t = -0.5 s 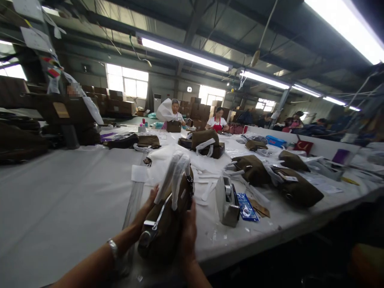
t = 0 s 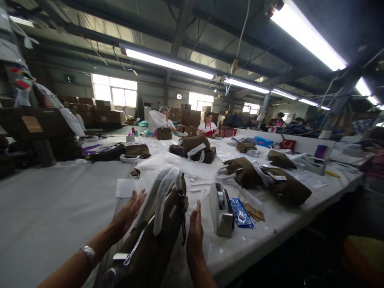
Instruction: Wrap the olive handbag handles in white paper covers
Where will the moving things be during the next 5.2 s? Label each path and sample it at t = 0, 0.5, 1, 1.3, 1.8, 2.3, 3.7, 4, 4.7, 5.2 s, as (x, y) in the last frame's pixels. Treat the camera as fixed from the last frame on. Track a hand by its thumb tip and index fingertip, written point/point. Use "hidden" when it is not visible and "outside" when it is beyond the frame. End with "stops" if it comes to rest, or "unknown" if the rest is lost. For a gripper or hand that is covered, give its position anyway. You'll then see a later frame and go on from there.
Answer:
olive handbag with wrapped handles: (153, 240) (153, 240) (153, 232) (154, 236) (152, 241) (156, 244) hidden (149, 229) (154, 231) (161, 238)
serrated white paper strip: hidden hidden hidden hidden hidden hidden hidden (199, 197) (202, 192) (170, 219)
right hand: (188, 213)/(191, 202) (192, 207)/(199, 194) (182, 197)/(181, 187) (182, 207)/(181, 196) (183, 212)/(181, 202) (185, 231)/(182, 218) (204, 200)/(197, 195) (193, 208)/(193, 204) (203, 197)/(199, 199) (181, 226)/(172, 233)

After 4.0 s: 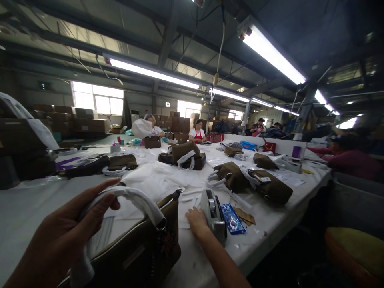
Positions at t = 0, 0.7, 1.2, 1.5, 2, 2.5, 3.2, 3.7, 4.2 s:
olive handbag with wrapped handles: (132, 254) (138, 256) (146, 263) (137, 274) outside stops
serrated white paper strip: (191, 206) (193, 202) (161, 235) (149, 202) (159, 208) (155, 196) (149, 200) (152, 198) (153, 205)
left hand: (116, 196)/(114, 183) (130, 199)/(126, 185) (145, 191)/(152, 179) (144, 199)/(143, 178) (143, 200)/(144, 197) (139, 194)/(139, 188) (132, 203)/(142, 193) (145, 195)/(146, 174) (127, 183)/(139, 176)
right hand: (184, 220)/(185, 215) (194, 207)/(190, 210) (169, 245)/(161, 254) (157, 223)/(150, 220) (159, 238)/(164, 231) (142, 213)/(136, 230) (142, 202)/(133, 211) (144, 208)/(139, 202) (160, 227)/(146, 219)

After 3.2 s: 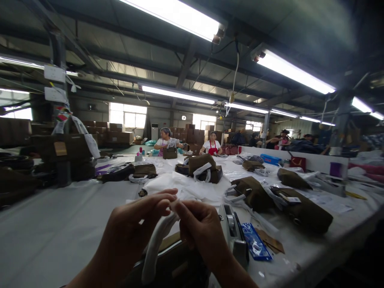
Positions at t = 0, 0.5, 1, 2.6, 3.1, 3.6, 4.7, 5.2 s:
olive handbag with wrapped handles: (171, 264) (171, 264) (171, 264) hidden hidden (162, 271) stops
serrated white paper strip: (173, 206) (176, 204) (175, 212) (167, 228) stops
left hand: (169, 203)/(175, 196) (179, 197)/(177, 181) (165, 187)/(169, 183) unknown
right hand: (176, 203)/(167, 211) (177, 208)/(173, 203) (185, 230)/(176, 220) outside/(242, 278) outside (234, 285)/outside unknown

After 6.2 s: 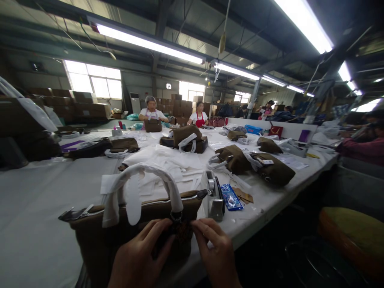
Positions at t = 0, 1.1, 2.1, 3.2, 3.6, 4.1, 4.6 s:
left hand: (171, 236)/(171, 223) (162, 214)/(161, 223) (178, 227)/(180, 232) (179, 226)/(181, 232) (177, 230)/(179, 235) (178, 227)/(179, 233) (176, 228)/(177, 236)
right hand: (197, 227)/(190, 223) (212, 229)/(210, 226) (186, 222)/(185, 218) (186, 226)/(182, 229) (183, 225)/(179, 227) (185, 226)/(182, 225) (180, 227)/(178, 230)

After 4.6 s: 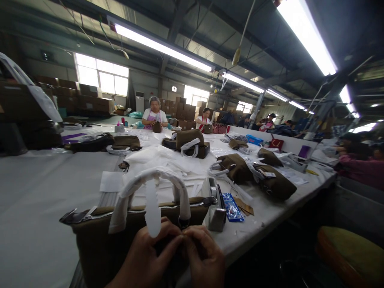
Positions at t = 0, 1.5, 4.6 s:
left hand: (181, 237)/(182, 245) (173, 245)/(172, 225) (163, 202)/(164, 207)
right hand: (185, 235)/(183, 238) (190, 241)/(194, 223) (216, 245)/(208, 240)

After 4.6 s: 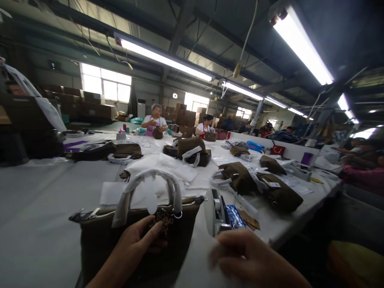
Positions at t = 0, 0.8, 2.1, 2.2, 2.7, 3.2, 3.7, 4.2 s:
white tissue paper sheet: (210, 214) (177, 275) (171, 259) (172, 255) (178, 253) (177, 258) (173, 254) (175, 251)
left hand: (167, 221)/(167, 225) (165, 236)/(165, 228) (142, 254)/(139, 239) (150, 254)/(154, 243) (177, 253)/(177, 240) (175, 254)/(176, 246) (164, 255)/(170, 230) (167, 251)/(168, 226)
right hand: (225, 273)/(216, 266) (206, 276)/(196, 264) (180, 244)/(175, 235) (181, 244)/(175, 234) (185, 245)/(181, 235) (186, 255)/(181, 238) (176, 248)/(173, 259) (178, 245)/(168, 258)

